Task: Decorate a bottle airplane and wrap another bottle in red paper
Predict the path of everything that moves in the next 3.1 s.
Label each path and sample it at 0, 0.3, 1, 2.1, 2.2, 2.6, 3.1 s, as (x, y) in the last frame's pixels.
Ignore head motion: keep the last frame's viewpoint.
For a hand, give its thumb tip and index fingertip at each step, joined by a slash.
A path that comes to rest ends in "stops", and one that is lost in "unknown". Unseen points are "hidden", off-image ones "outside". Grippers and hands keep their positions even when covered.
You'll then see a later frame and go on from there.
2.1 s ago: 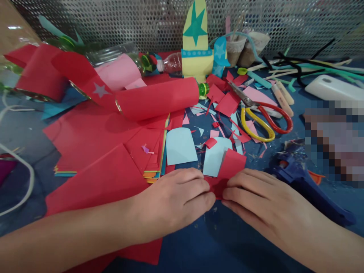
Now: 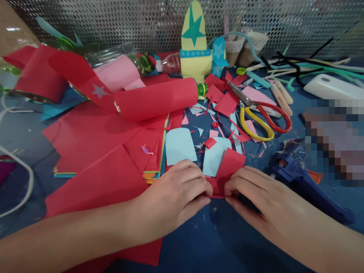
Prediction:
left hand: (213, 197)/(211, 201) (216, 197)/(212, 202) (214, 200)/(212, 203) (211, 198)/(211, 204) (212, 200)/(211, 206) (207, 199)/(209, 203) (213, 199)/(211, 208)
right hand: (231, 192)/(226, 201) (226, 194)/(225, 205) (230, 193)/(223, 203) (240, 196)/(226, 202) (238, 196)/(226, 203) (236, 200)/(225, 203) (231, 198)/(225, 206)

